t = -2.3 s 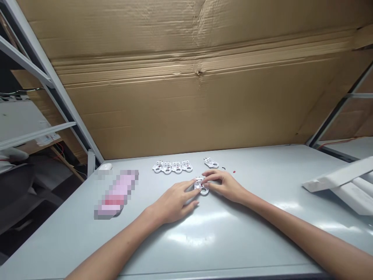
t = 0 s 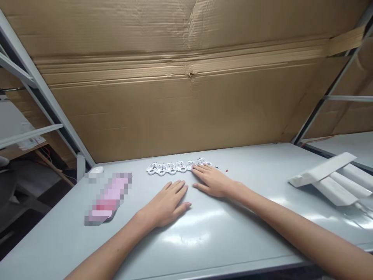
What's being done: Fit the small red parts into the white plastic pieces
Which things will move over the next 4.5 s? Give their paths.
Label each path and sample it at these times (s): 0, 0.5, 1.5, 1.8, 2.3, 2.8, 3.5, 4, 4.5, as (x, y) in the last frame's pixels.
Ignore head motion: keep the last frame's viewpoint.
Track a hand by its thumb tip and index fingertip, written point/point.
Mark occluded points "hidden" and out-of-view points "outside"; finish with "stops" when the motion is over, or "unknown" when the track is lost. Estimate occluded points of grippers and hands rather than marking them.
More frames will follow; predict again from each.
white plastic piece with ring: (203, 161) (202, 163) (204, 171) (206, 173) (192, 184) stops
small red part: (227, 170) (227, 170) (227, 170) (227, 170) (227, 170) (227, 170) (222, 166) (223, 167) (217, 168)
right hand: (192, 185)/(190, 173) (203, 173)/(199, 163) (204, 174)/(200, 168) (203, 176)/(200, 170) (211, 163)/(205, 162) (227, 169)/(227, 166) (222, 166)/(222, 167) (228, 169)/(223, 173) unknown

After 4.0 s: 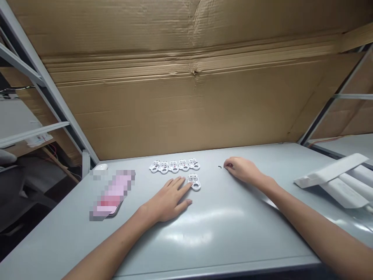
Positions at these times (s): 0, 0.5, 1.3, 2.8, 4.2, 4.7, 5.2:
white plastic piece with ring: (195, 182) (194, 182) (194, 182) (194, 182) (198, 186) (198, 185) (207, 172)
small red part: (226, 166) (219, 167) (206, 170) (199, 176) hidden hidden hidden
left hand: (191, 201)/(192, 184) (191, 202)/(192, 184) (192, 202)/(193, 185) (192, 202)/(193, 185) (194, 203)/(199, 189) (194, 201)/(192, 183) (194, 201)/(194, 186)

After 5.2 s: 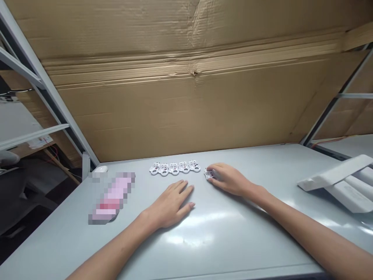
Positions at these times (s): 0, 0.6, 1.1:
white plastic piece with ring: (209, 174) (209, 168) (203, 164)
left hand: (195, 205)/(195, 189) (194, 204)/(195, 194) (173, 183)/(166, 171)
right hand: (209, 179)/(206, 174) (209, 182)/(207, 178) (205, 180)/(201, 167)

